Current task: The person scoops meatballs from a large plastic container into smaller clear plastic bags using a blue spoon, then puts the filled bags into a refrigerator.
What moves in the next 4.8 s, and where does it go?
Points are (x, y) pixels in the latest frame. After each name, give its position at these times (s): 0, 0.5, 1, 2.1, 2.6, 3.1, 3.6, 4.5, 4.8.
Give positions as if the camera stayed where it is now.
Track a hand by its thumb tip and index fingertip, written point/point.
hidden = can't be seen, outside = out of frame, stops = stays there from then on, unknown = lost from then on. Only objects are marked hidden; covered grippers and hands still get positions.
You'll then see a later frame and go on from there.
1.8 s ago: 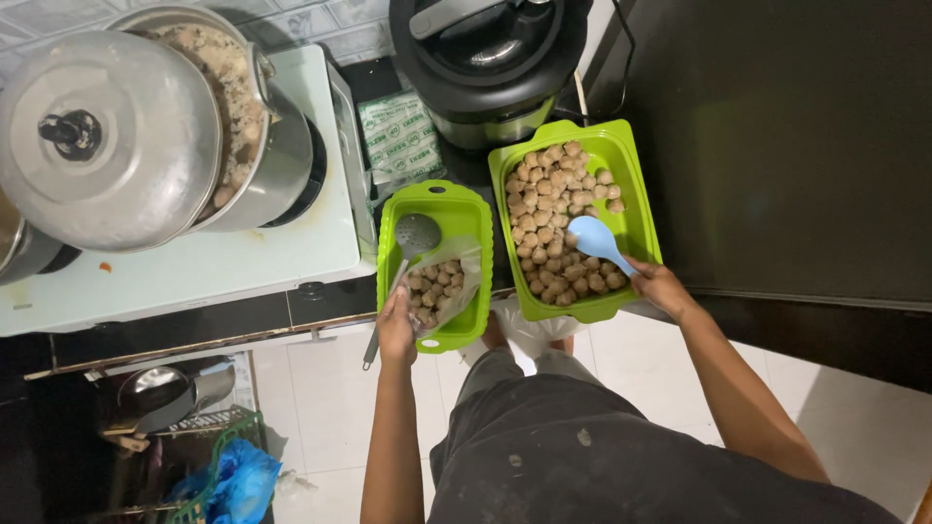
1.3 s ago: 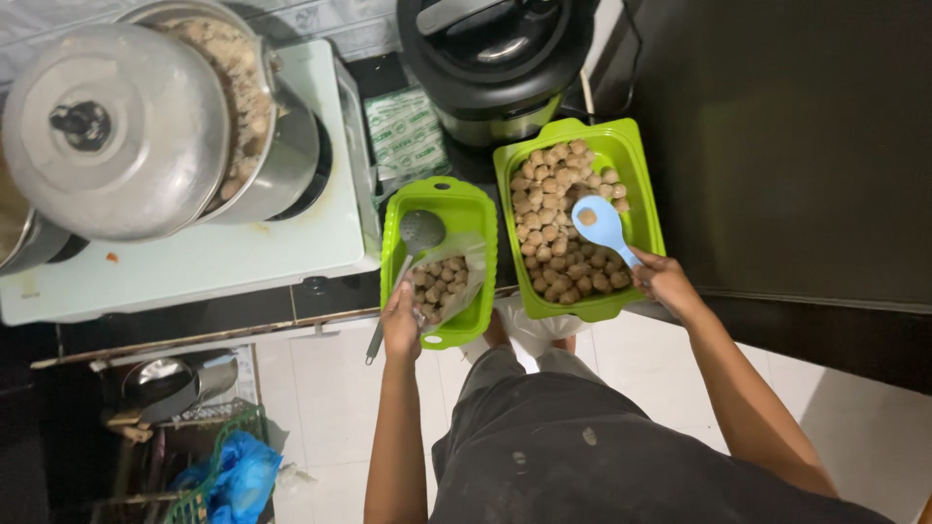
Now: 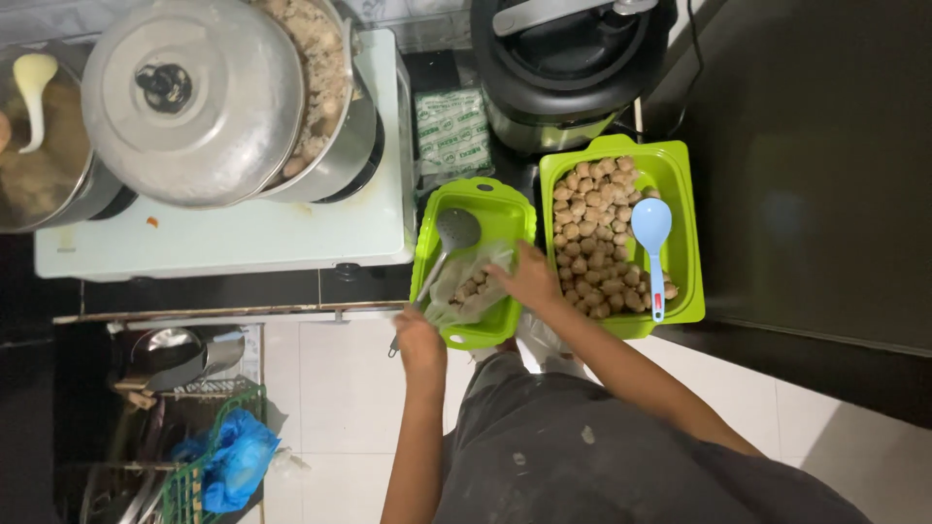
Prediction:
left hand: (425, 328)/(414, 317) (445, 310)/(437, 307) (466, 262)/(455, 238) (477, 277)/(481, 264) (473, 271)/(468, 267) (437, 289)/(431, 295) (477, 306)/(457, 266) (460, 301)/(455, 293) (463, 302)/(457, 297)
right hand: (483, 267)/(514, 244) (503, 268)/(503, 268) (467, 268)/(470, 229) (473, 259)/(473, 258) (474, 273)/(475, 273) (510, 263)/(512, 268) (482, 289)/(460, 247) (493, 292)/(493, 279) (500, 291)/(504, 288)

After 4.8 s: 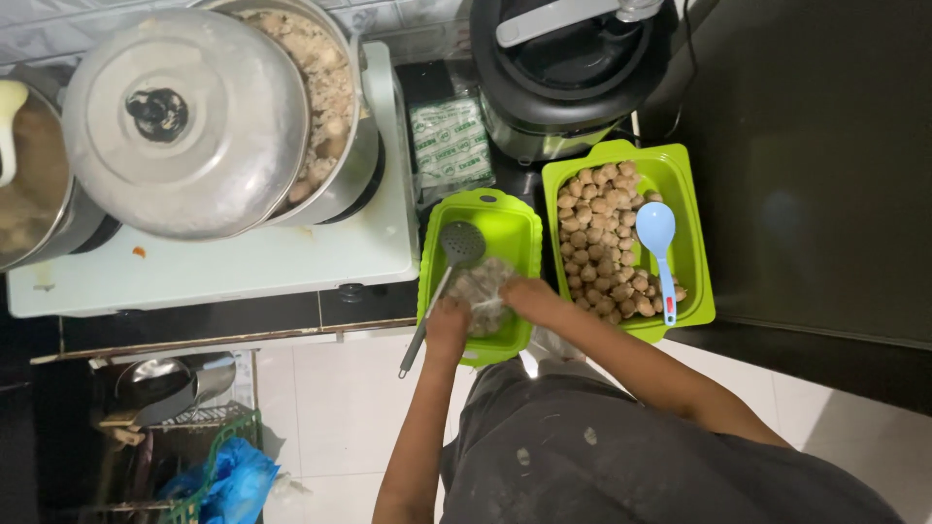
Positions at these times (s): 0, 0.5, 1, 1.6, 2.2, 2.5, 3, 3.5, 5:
clear plastic bag: (482, 295) (482, 291) (485, 292) (481, 296) (481, 298) (476, 301) (475, 301) (473, 304) (486, 277)
left hand: (467, 314)/(461, 309) (481, 314)/(481, 312) (485, 296)/(478, 276) (484, 295)/(476, 290) (473, 300)/(472, 294) (471, 294)/(471, 287) (475, 290)/(472, 285) (478, 287)/(476, 284) (479, 290)/(466, 270)
right hand: (504, 301)/(507, 297) (498, 295)/(496, 300) (492, 292)/(488, 292) (489, 296)/(481, 286) (473, 288)/(465, 284) (475, 303)/(469, 292) (476, 306)/(477, 292) (483, 296)/(480, 280) outside

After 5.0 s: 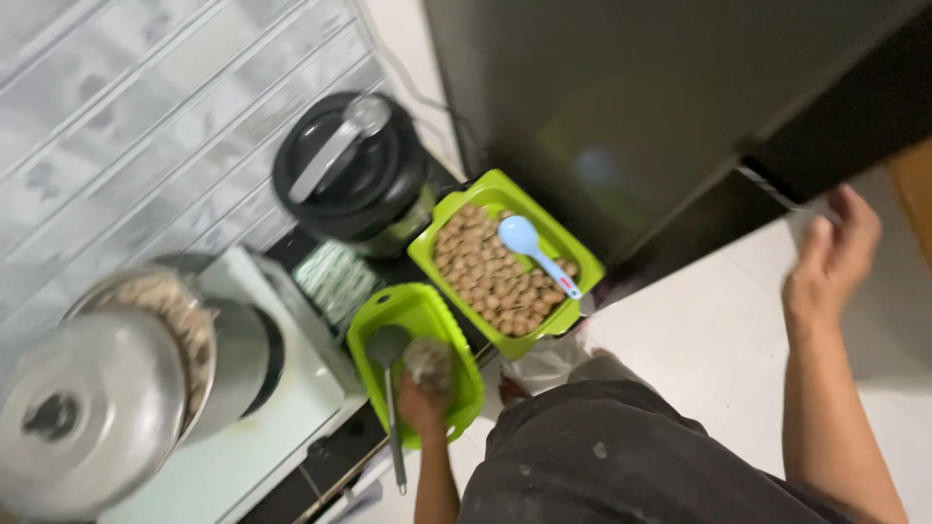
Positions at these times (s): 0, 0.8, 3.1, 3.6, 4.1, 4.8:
clear plastic bag: (428, 364) (584, 339) hidden hidden hidden hidden
black refrigerator door: (830, 138) outside hidden hidden (717, 225) (717, 225)
left hand: (429, 378)/(410, 369) (558, 344)/(547, 341) (643, 330)/(640, 324) (504, 350)/(503, 353) (388, 317)/(366, 303) (334, 283)/(333, 270)
right hand: (825, 223)/(845, 190) (878, 217)/(885, 245) unknown

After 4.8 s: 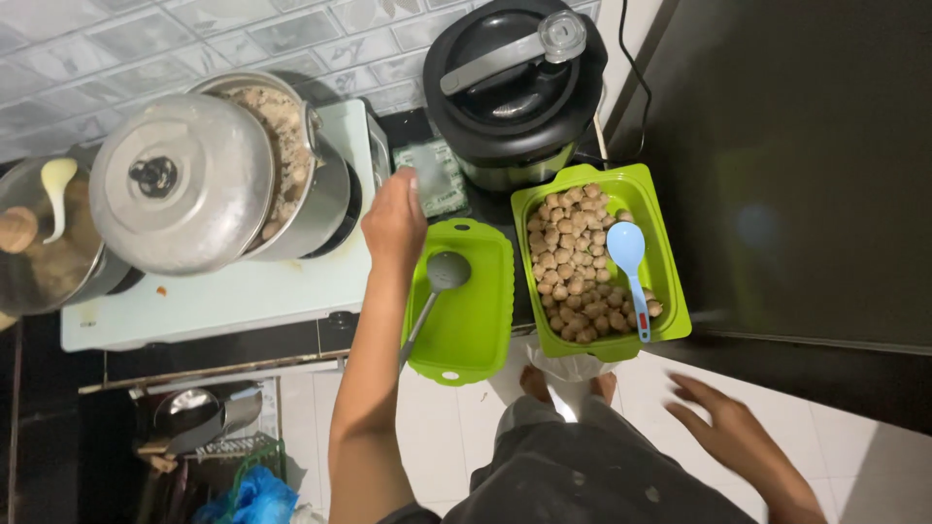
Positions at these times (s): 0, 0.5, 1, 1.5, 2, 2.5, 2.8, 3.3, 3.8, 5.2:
clear plastic bag: (430, 178) (544, 351) (554, 399) (492, 405) (485, 398) (494, 389) (493, 381) (503, 369) (507, 351) (498, 305)
left hand: (411, 190)/(416, 176) (488, 344)/(500, 334) (530, 401)/(535, 396) (403, 420)/(406, 411) (466, 406)/(460, 390) (493, 402)/(486, 372) (497, 398)/(481, 359) (504, 382)/(495, 369) (457, 376)/(439, 344) (465, 330)/(474, 300)
right hand: (668, 402)/(666, 371) (561, 379)/(552, 370) (550, 391)/(540, 373) (545, 395)/(537, 386) (484, 404)/(480, 401) (508, 390)/(503, 384) (511, 373)/(512, 369) (500, 366)/(511, 354) (551, 331)/(569, 314) (545, 334)/(531, 330)

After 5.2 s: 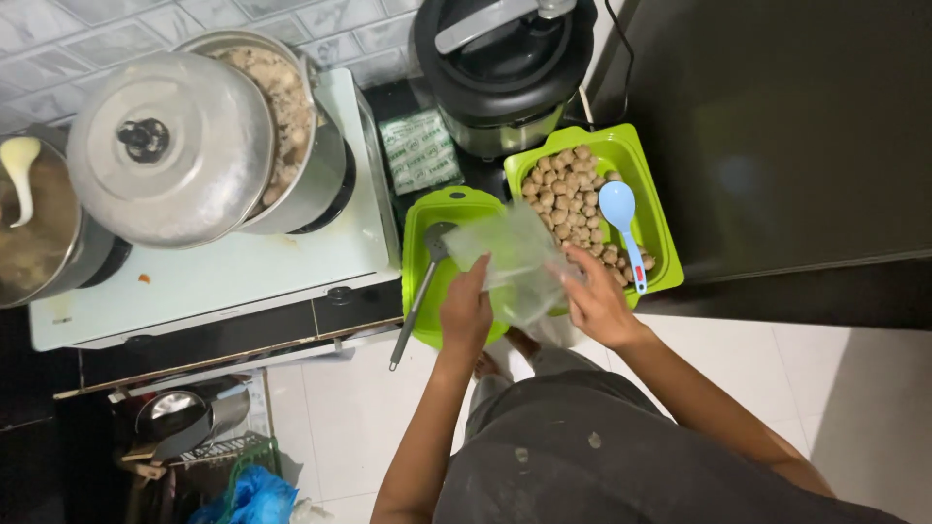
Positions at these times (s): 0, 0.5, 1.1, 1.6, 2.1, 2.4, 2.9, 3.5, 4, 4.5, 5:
blue plastic spoon: (623, 224) (624, 225) (639, 215) (620, 233) (612, 233) (556, 277) (504, 261) (623, 226) (610, 225) (576, 238) (485, 264)
clear plastic bag: (514, 262) (506, 300) (500, 299) (508, 297) (510, 285) (506, 281) (480, 276) (473, 286) (472, 286) (475, 285) (461, 293)
left hand: (482, 290)/(490, 259) (479, 290)/(470, 281) (469, 290)/(466, 287) (469, 287)/(467, 286) (478, 277)/(468, 274) (479, 268)/(472, 267) (462, 268)/(462, 278) (446, 285)/(438, 284) (439, 288)/(435, 290) (441, 280)/(443, 283) (426, 281)/(429, 281)
right hand: (562, 287)/(549, 284) (626, 255)/(637, 251) (641, 248)/(647, 242) (633, 255)/(631, 249) (639, 259)/(635, 248) (595, 284)/(584, 282) (551, 292)/(547, 287) (627, 267)/(629, 247) (625, 247)/(623, 239) (612, 265)/(604, 251) (533, 301)/(521, 283)

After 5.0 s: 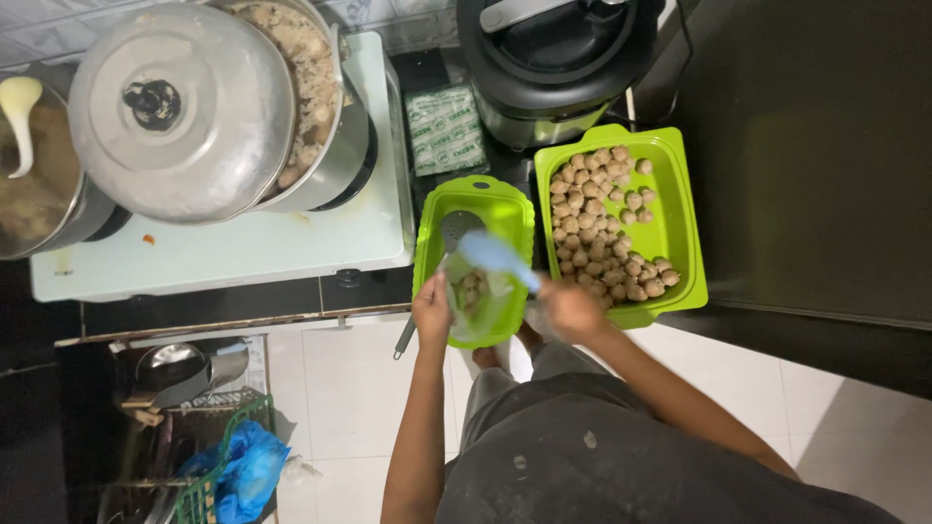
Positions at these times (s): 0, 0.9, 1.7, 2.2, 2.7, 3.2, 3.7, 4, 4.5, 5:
blue plastic spoon: (502, 259) (636, 236) (627, 253) (645, 247) (548, 283) (559, 238) (649, 250) (628, 244) (630, 254) (534, 280)
right hand: (547, 302)/(537, 282) (655, 266)/(649, 258) (647, 272)/(643, 262) (664, 271)/(662, 260) (590, 298)/(579, 286) (589, 310)/(592, 290) (663, 281)/(660, 275) (645, 266)/(640, 259) (652, 280)/(650, 268) (575, 307)/(564, 291)

